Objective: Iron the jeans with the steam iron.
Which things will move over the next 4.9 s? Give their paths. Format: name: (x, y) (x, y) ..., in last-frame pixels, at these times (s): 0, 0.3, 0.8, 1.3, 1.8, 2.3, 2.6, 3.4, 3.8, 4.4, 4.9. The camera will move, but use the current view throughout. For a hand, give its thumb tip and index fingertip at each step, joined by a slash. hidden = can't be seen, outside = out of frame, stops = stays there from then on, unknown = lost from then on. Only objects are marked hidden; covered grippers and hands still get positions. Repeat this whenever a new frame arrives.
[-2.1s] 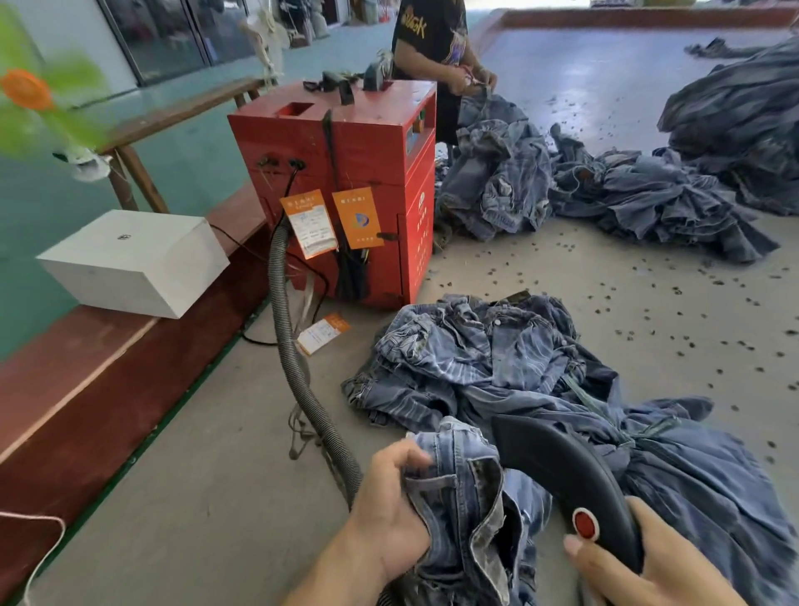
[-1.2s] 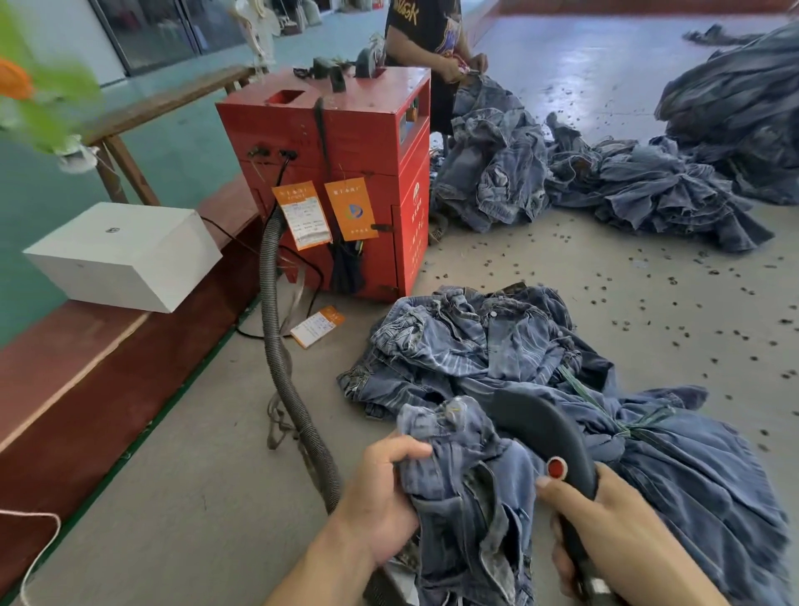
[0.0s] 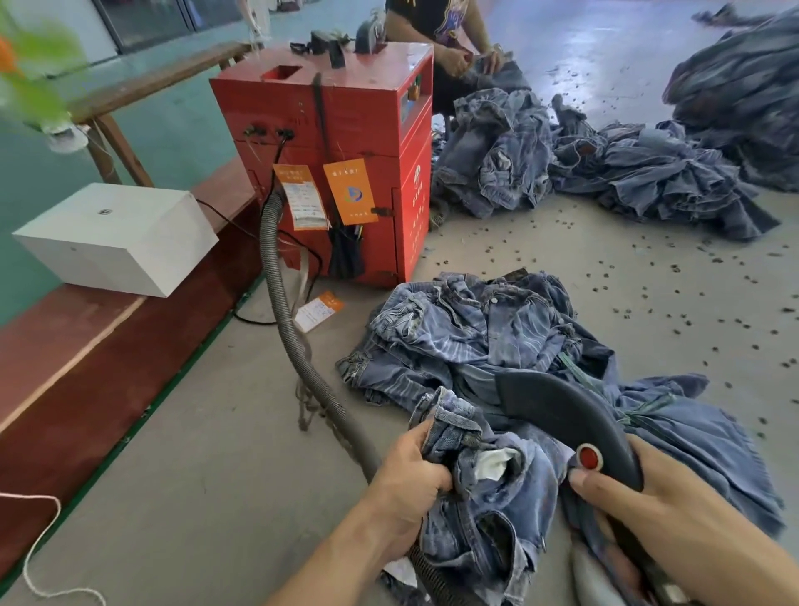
left hand: (451, 493)/(486, 438) (448, 470)/(458, 436) (457, 465)/(478, 428) (457, 475)/(487, 438) (443, 448)/(464, 418) (431, 387)/(441, 402) (425, 378)/(439, 402) (447, 400)/(451, 404) (440, 422)/(446, 414) (433, 401)/(459, 404) (435, 408)/(463, 410)
right hand: (563, 461)/(586, 473) (535, 464)/(554, 476) (566, 462)/(592, 481) (533, 503)/(553, 506) (542, 453)/(568, 471) (597, 546)/(615, 538) (600, 523)/(624, 539) (560, 590)/(591, 572) outside/(625, 594) (567, 497)/(595, 511) (545, 520)/(568, 525)

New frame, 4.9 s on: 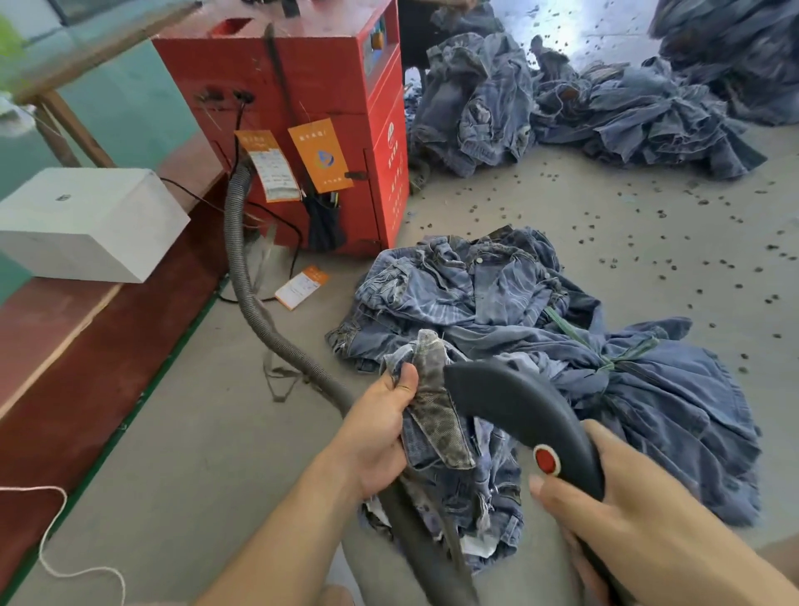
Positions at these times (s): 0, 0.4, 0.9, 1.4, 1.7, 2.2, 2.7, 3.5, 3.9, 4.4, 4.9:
left hand: (416, 368)/(444, 368) (412, 374)/(441, 381) (410, 375)/(436, 373) (413, 378)/(438, 371) (405, 380)/(436, 378) (446, 382)/(476, 398) (441, 391)/(478, 405) (415, 406)/(440, 401) (411, 396)/(445, 396) (411, 421)/(450, 407) (443, 376)/(460, 394)
right hand: (521, 464)/(545, 467) (503, 446)/(525, 450) (510, 394)/(534, 399) (498, 419)/(517, 417) (518, 398)/(532, 397) (546, 464)/(563, 465) (532, 421)/(548, 427) (572, 444)/(589, 442) (524, 435)/(545, 441) (572, 406)/(589, 414) (575, 445)/(597, 449)

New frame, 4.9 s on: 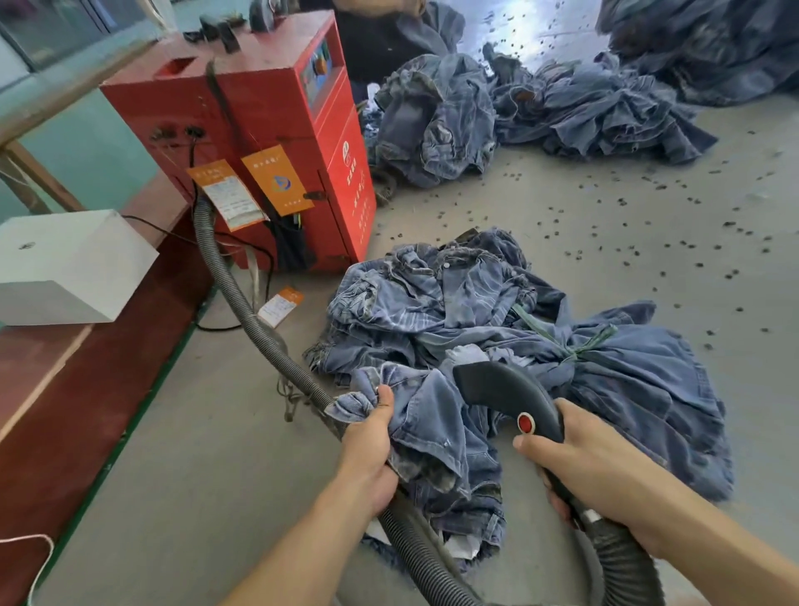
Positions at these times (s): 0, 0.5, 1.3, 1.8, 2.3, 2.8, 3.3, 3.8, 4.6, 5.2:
left hand: (397, 384)/(419, 400) (403, 383)/(417, 399) (437, 437)/(437, 420) (386, 366)/(425, 377) (350, 331)/(388, 340) (356, 333)/(383, 335) (307, 319)/(358, 325) (332, 339)/(390, 343) (331, 342)/(396, 346) (351, 373)/(382, 372)
right hand: (515, 439)/(536, 440) (491, 405)/(503, 406) (504, 408)/(522, 410) (506, 393)/(521, 400) (537, 406)/(553, 410) (531, 415)/(548, 416) (516, 429)/(532, 426) (430, 430)/(448, 430) (430, 432)/(450, 425) (477, 407)/(495, 403)

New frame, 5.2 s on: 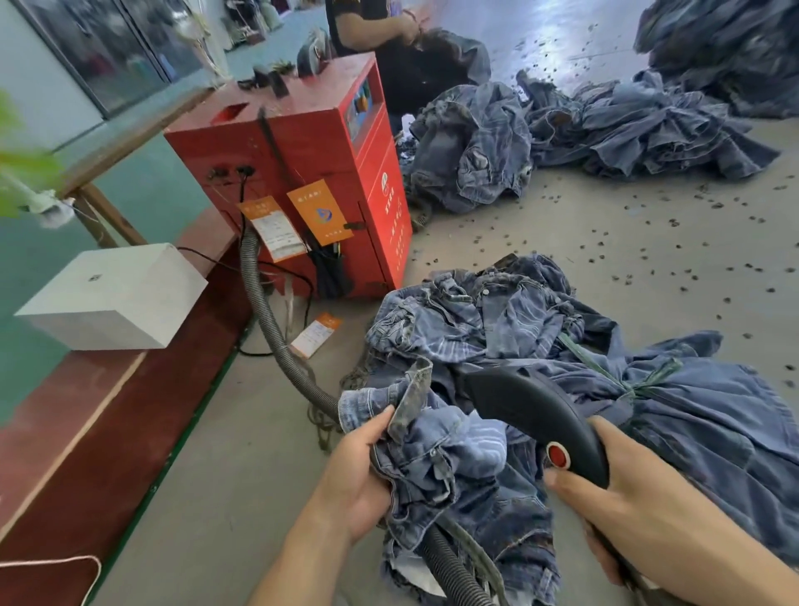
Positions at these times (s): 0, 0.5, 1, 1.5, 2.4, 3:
left hand: (396, 414)/(427, 412) (396, 405)/(403, 416) (387, 426)/(417, 416) (386, 402)/(388, 406) (376, 450)/(403, 427) (417, 492)/(428, 463)
right hand: (538, 461)/(558, 457) (523, 471)/(540, 465) (470, 491)/(491, 475) (470, 486)/(494, 480) (531, 424)/(549, 427) (499, 504)/(521, 498)

